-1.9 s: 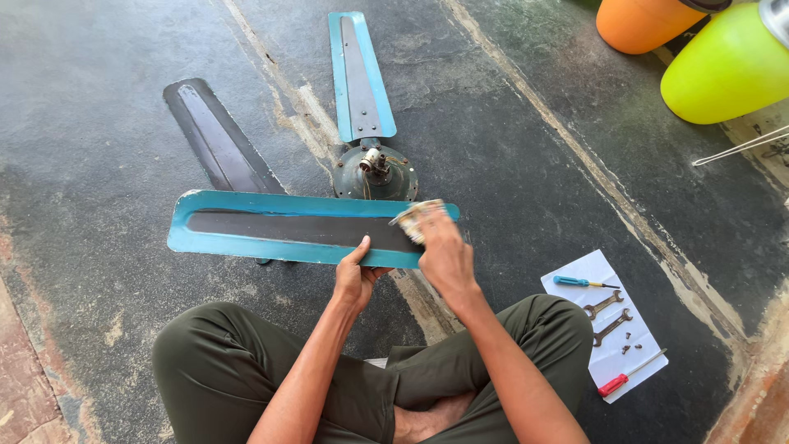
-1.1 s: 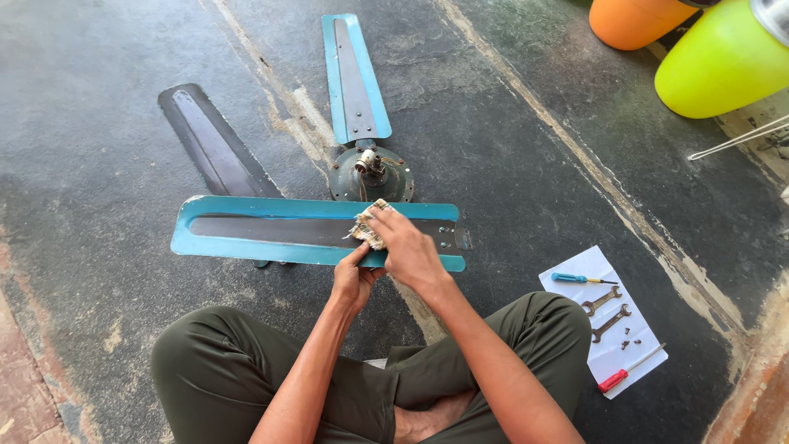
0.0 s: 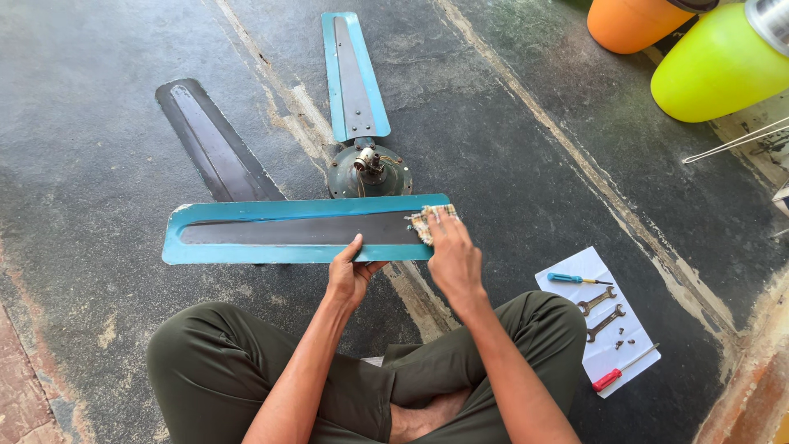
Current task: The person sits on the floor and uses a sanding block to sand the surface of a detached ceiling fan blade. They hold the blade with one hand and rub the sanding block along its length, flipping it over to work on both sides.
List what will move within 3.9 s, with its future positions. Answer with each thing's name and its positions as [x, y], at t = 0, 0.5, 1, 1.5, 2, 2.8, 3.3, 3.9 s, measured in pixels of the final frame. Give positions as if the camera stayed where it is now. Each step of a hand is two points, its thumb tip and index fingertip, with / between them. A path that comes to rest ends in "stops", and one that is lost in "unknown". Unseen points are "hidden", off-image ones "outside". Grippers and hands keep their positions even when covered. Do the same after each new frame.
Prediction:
teal and dark brown fan blade: [308, 231] [311, 231] [306, 231] [304, 233] [299, 233] [301, 235] [316, 231] [289, 192]
checkered cloth-like sanding pad: [432, 223] [426, 230] [425, 228] [426, 230] [436, 247] [416, 254] [444, 243] [474, 234]
left hand: [357, 236]/[370, 238] [361, 237]/[374, 240] [351, 236]/[369, 238] [346, 235]/[367, 239] [340, 235]/[360, 235] [343, 236]/[361, 235] [364, 236]/[379, 225] [386, 250]/[374, 224]
right hand: [445, 240]/[433, 216] [439, 255]/[427, 219] [438, 254]/[424, 215] [435, 256]/[424, 217] [449, 276]/[435, 237] [424, 275]/[414, 248] [444, 249]/[435, 235] [462, 236]/[457, 224]

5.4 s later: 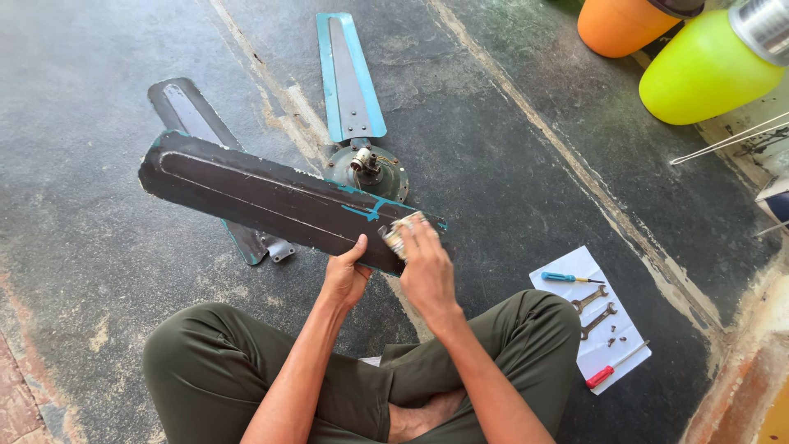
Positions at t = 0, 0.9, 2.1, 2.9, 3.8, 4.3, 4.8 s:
teal and dark brown fan blade: [292, 205] [298, 213] [300, 210] [311, 212] [421, 180] [427, 196] [408, 195]
checkered cloth-like sanding pad: [404, 234] [425, 229] [458, 264] [440, 266] [466, 290] [435, 287] [417, 275]
left hand: [363, 236]/[363, 225] [355, 233]/[372, 233] [373, 242]/[371, 235] [369, 241]/[366, 232] [367, 232]/[379, 222] [404, 260]/[410, 253] [360, 235]/[382, 233]
right hand: [415, 257]/[406, 227] [432, 248]/[427, 220] [480, 289]/[463, 257] [461, 281]/[443, 263] [450, 260]/[443, 262] [435, 247]/[427, 247] [403, 253]/[400, 255]

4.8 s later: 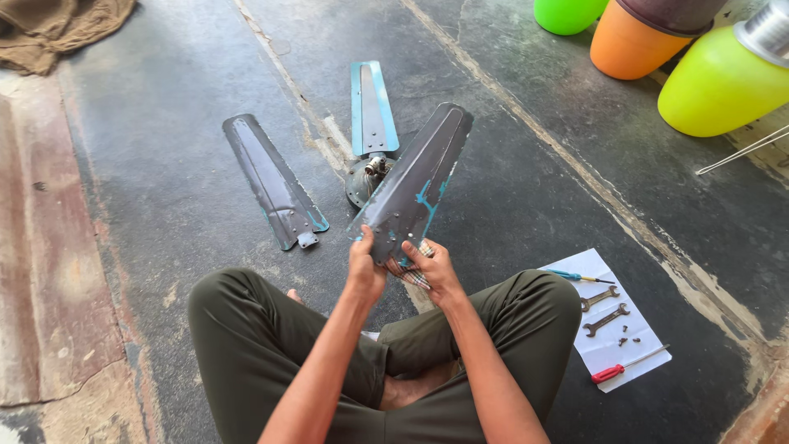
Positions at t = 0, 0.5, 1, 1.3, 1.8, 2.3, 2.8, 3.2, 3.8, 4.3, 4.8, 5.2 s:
teal and dark brown fan blade: [414, 185] [413, 179] [404, 157] [401, 147] [399, 163] [397, 162] [392, 160] [418, 161] [454, 169] [459, 176] [458, 180] [458, 189]
checkered cloth-like sanding pad: [420, 268] [440, 233] [364, 230] [363, 207] [368, 247] [368, 221] [358, 244] [386, 228] [433, 263] [445, 271] [444, 267] [442, 280]
left hand: [362, 224]/[385, 223] [346, 215]/[364, 219] [333, 213]/[358, 217] [332, 201]/[357, 206] [324, 210]/[356, 202] [323, 213]/[351, 209] [320, 215]/[351, 206] [337, 215]/[365, 209] [376, 243]/[399, 239] [375, 248]/[400, 246] [369, 244]/[395, 238] [368, 248]/[397, 241]
right hand: [406, 245]/[403, 247] [437, 238]/[442, 228] [375, 250]/[363, 226] [374, 224]/[360, 206] [386, 271]/[368, 240] [383, 237]/[368, 208] [372, 262]/[360, 234] [404, 250]/[390, 217] [452, 289]/[434, 251] [463, 296]/[442, 258] [464, 293]/[440, 257] [460, 299]/[440, 267]

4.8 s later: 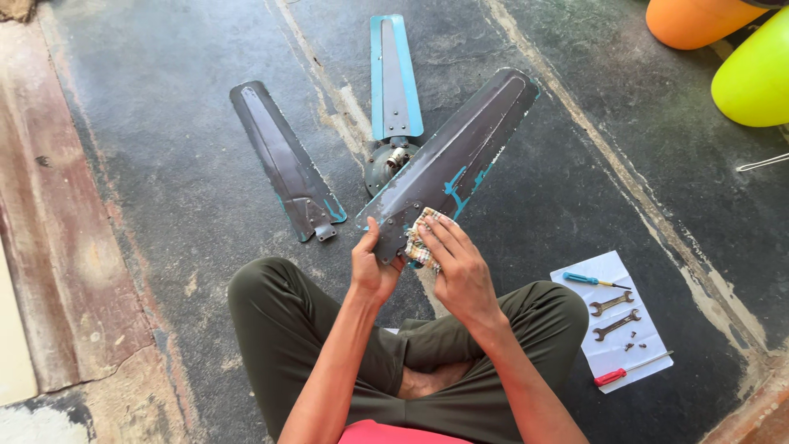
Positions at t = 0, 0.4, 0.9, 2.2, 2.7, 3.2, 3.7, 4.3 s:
teal and dark brown fan blade: [450, 164] [451, 172] [452, 174] [440, 178] [442, 177] [437, 179] [437, 184] [430, 179]
checkered cloth-like sanding pad: [425, 237] [423, 247] [430, 245] [427, 231] [425, 231] [411, 250] [398, 249] [382, 254]
left hand: [368, 218]/[393, 214] [368, 222]/[396, 218] [363, 218]/[391, 215] [350, 214]/[377, 211] [351, 214]/[380, 210] [344, 218]/[376, 213] [330, 223]/[377, 215] [327, 226]/[382, 236]
right hand: [445, 262]/[420, 226] [441, 267]/[420, 234] [449, 270]/[425, 236] [445, 254]/[423, 219] [444, 258]/[421, 223] [426, 269]/[407, 236] [414, 274]/[397, 243] [397, 278]/[371, 248]

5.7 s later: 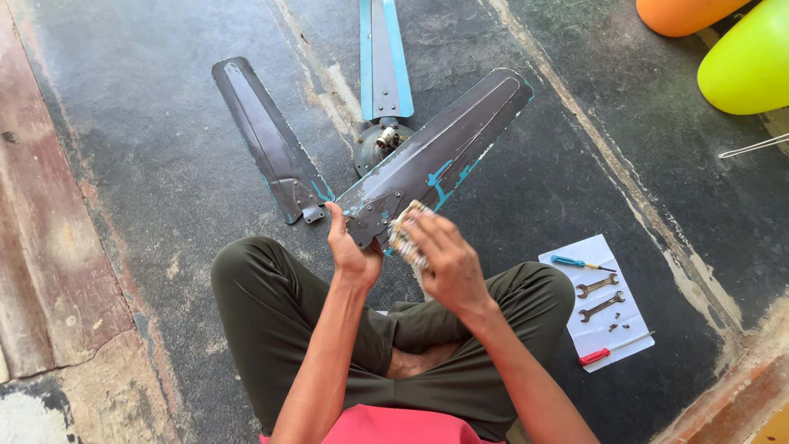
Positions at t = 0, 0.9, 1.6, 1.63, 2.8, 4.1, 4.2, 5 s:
left hand: [327, 203]/[367, 194] [356, 214]/[367, 210] [365, 231]/[372, 217] [364, 229]/[371, 216] [345, 218]/[361, 206] [342, 219]/[357, 206] [342, 217]/[358, 206] [349, 218]/[366, 208]
right hand: [419, 256]/[406, 221] [432, 246]/[417, 208] [434, 241]/[409, 206] [435, 242]/[410, 206] [443, 243]/[420, 206] [441, 237]/[422, 201] [433, 247]/[413, 210] [434, 235]/[407, 199]

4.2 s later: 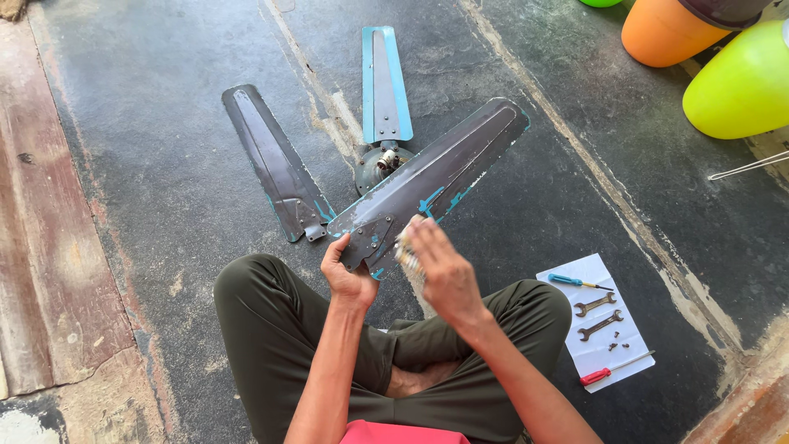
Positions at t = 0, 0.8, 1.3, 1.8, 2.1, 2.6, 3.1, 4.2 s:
checkered cloth-like sanding pad: [411, 244] [407, 241] [408, 245] [412, 251] [419, 239] [411, 251] [418, 236] [423, 228]
right hand: [430, 264]/[411, 228] [432, 253]/[405, 217] [433, 263]/[405, 228] [438, 264]/[412, 230] [441, 259]/[421, 220] [428, 263]/[414, 228] [436, 247]/[418, 213] [443, 247]/[425, 208]

